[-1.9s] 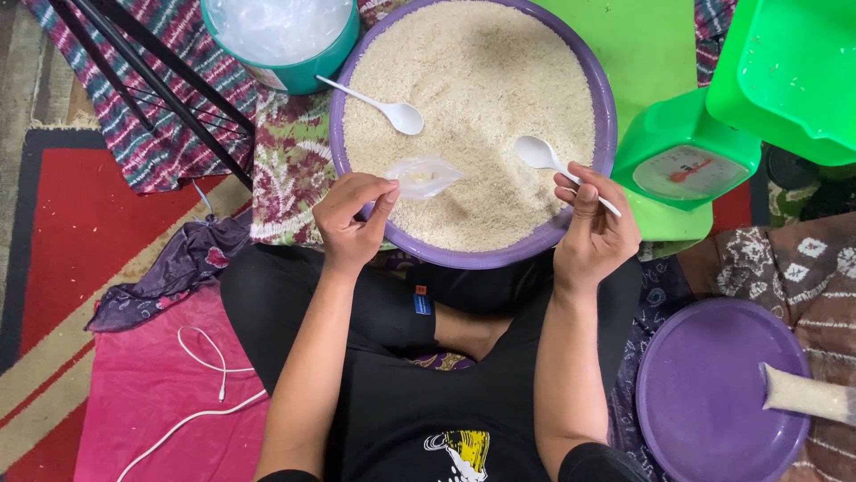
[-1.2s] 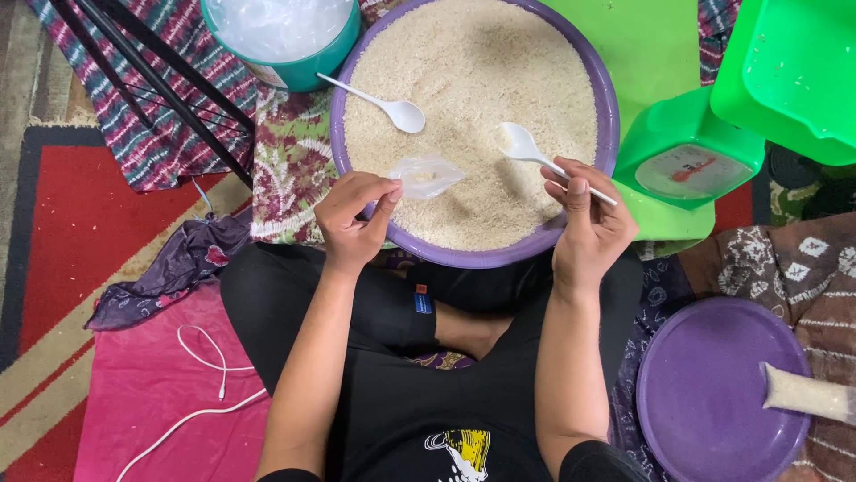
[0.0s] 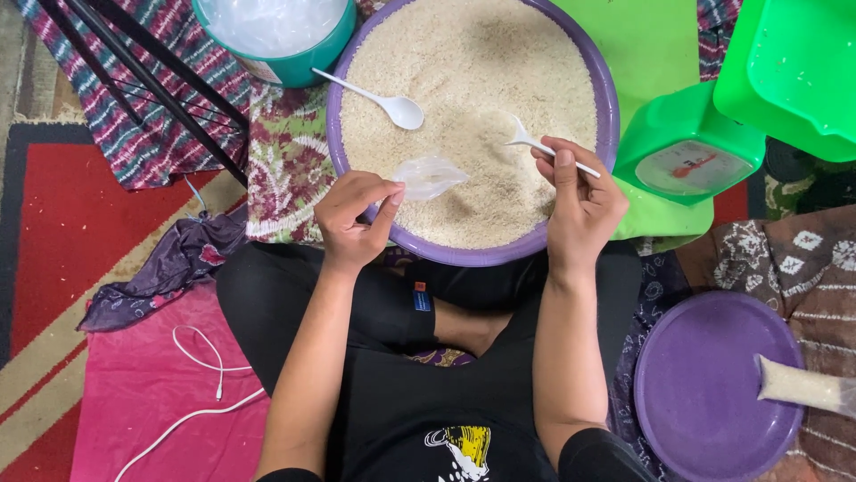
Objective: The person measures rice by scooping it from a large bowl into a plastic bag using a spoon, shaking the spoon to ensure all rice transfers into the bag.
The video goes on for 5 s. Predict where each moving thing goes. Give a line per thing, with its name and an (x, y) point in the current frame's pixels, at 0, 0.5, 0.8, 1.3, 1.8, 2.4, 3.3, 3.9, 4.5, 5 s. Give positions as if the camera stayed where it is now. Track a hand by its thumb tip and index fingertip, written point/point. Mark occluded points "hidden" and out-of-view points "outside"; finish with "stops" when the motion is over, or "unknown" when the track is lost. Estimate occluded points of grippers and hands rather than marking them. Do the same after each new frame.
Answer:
white plastic spoon: (542, 147) (537, 141) (538, 142) (540, 142) (516, 125) (529, 135) (534, 140) (533, 138) (522, 160) (467, 183)
right hand: (567, 149)/(551, 143) (571, 153)/(560, 144) (573, 155)/(561, 146) (576, 158)/(566, 151) (517, 119)/(510, 113) (562, 135)/(551, 127) (581, 147)/(570, 140) (572, 140)/(562, 133) (570, 163)/(558, 155) (489, 182)/(481, 178)

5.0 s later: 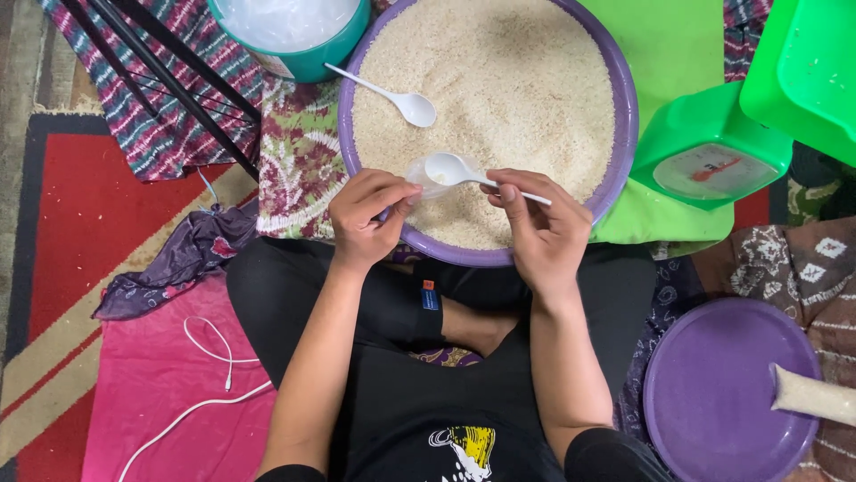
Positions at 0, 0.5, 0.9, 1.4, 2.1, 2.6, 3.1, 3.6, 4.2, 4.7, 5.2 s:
white plastic spoon: (480, 181) (447, 176) (617, 159) (594, 161) (574, 155) (567, 153) (567, 154) (562, 159) (561, 159) (560, 157) (562, 151)
small clear plastic bag: (432, 178) (428, 169) (426, 165) (429, 158) (425, 157) stops
left hand: (416, 187)/(420, 189) (407, 180)/(413, 181) (408, 177)/(409, 174) (425, 177)/(407, 158) (412, 171)/(410, 161) stops
right hand: (503, 180)/(495, 176) (474, 204)/(463, 197) (657, 179)/(635, 166) (589, 159)/(578, 159) (607, 166)/(591, 158) (596, 165)/(579, 161) stops

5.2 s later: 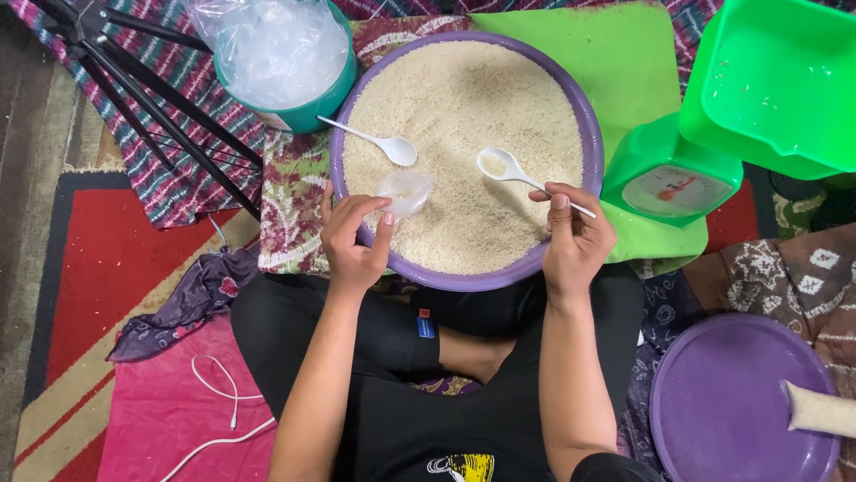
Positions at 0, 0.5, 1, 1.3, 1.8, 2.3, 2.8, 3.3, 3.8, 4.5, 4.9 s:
white plastic spoon: (530, 182) (517, 190) (514, 189) (512, 193) (504, 195) (508, 193) (507, 194) (507, 192) (509, 195) (449, 225) (445, 219)
small clear plastic bag: (403, 193) (404, 193) (406, 195) (407, 195) (392, 191) (401, 198) (406, 201) (407, 202) (407, 202) (414, 204) (416, 207)
left hand: (390, 206)/(395, 199) (392, 209)/(394, 204) (394, 208)/(396, 205) (392, 208)/(396, 205) (372, 199)/(372, 197) (386, 217)/(388, 205) (390, 225)/(396, 210) (391, 226)/(397, 212) (392, 228)/(393, 209) (394, 222)/(404, 225) (401, 225)/(406, 230)
right hand: (558, 193)/(544, 188) (548, 202)/(536, 197) (544, 201)/(532, 195) (541, 201)/(528, 196) (534, 201)/(521, 198) (534, 200)/(520, 197) (531, 195)/(516, 193) (529, 195)/(516, 195) (534, 198)/(518, 197) (467, 225)/(458, 222) (457, 226)/(450, 217)

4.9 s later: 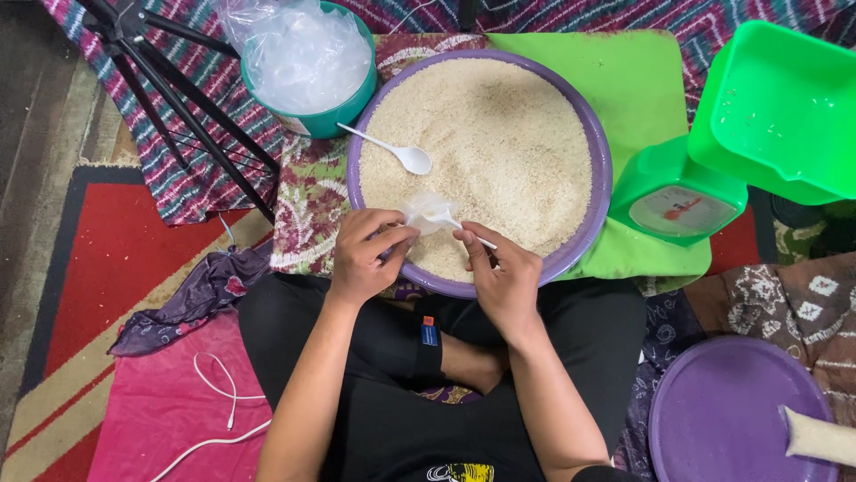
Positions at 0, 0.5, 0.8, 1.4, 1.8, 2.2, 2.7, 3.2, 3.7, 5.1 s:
white plastic spoon: (456, 225) (479, 218) (454, 226) (458, 217) (471, 228) (482, 236) (538, 206) stops
small clear plastic bag: (428, 213) (434, 210) (435, 209) (431, 211) (431, 218) (428, 228) (434, 223) (455, 323) (458, 320) (471, 293)
left hand: (413, 230)/(417, 235) (414, 230)/(417, 237) (413, 229)/(418, 235) (408, 227)/(414, 229) (405, 225)/(409, 229) (411, 225)/(415, 229) (422, 217)/(424, 220) (460, 294)/(470, 313) (451, 308)/(434, 318) (456, 269)/(449, 278)
right hand: (467, 232)/(461, 223) (490, 225)/(486, 214) (454, 236)/(450, 230) (470, 236)/(460, 228) (500, 240)/(492, 236) (514, 244)/(503, 239) (510, 224)/(530, 192) (475, 318)/(465, 302) (480, 312)/(478, 315) (508, 278)/(503, 267)

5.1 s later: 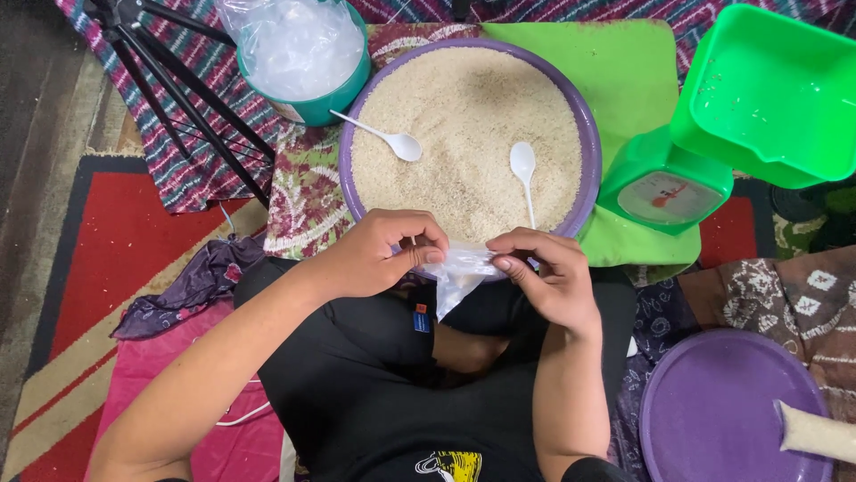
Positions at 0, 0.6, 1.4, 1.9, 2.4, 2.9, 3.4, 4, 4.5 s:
small clear plastic bag: (459, 273) (461, 273) (471, 228) (477, 243) (482, 252) (478, 274) (471, 267) (472, 268) (461, 281)
left hand: (444, 250)/(437, 258) (453, 263)/(454, 253) (450, 244)/(444, 203) (441, 244)/(443, 240) (465, 268)/(476, 245) (470, 268)/(472, 276) (425, 271)/(458, 285) (433, 258)/(466, 273) (457, 316)/(471, 277)
right hand: (495, 260)/(491, 249) (480, 269)/(488, 251) (499, 253)/(508, 234) (517, 254)/(528, 223) (503, 269)/(509, 243) (491, 284)/(498, 255) (501, 283)/(511, 262) (497, 287)/(502, 269) (493, 294)/(488, 280)

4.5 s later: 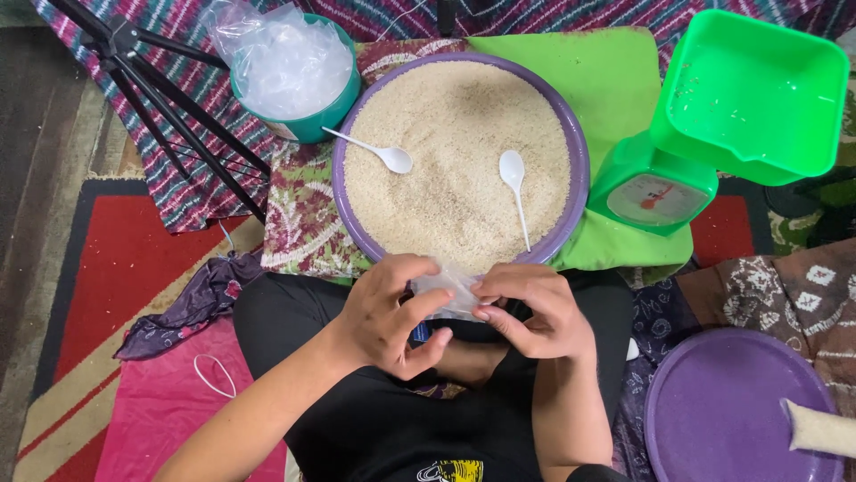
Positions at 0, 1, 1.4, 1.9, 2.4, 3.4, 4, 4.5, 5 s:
white plastic spoon: (518, 195) (518, 195) (518, 195) (518, 195) (518, 195) (516, 194) (524, 192) (537, 201) (542, 202)
small clear plastic bag: (447, 295) (444, 294) (438, 285) (430, 261) (405, 222) (404, 229) (371, 212) (382, 213) (396, 223)
left hand: (444, 329)/(457, 290) (437, 306)/(423, 307) (416, 269)/(417, 269) (404, 241)/(420, 246) (389, 229)/(400, 226) (387, 227)/(387, 232) (353, 218)/(354, 217) (371, 223)/(338, 191) (368, 223)/(365, 208)
right hand: (480, 305)/(473, 292) (468, 302)/(462, 311) (454, 290)/(458, 290) (454, 274)/(452, 264) (510, 249)/(530, 224) (530, 214)/(531, 210) (550, 208)/(536, 197) (544, 205)/(538, 193) (548, 204)/(544, 199)

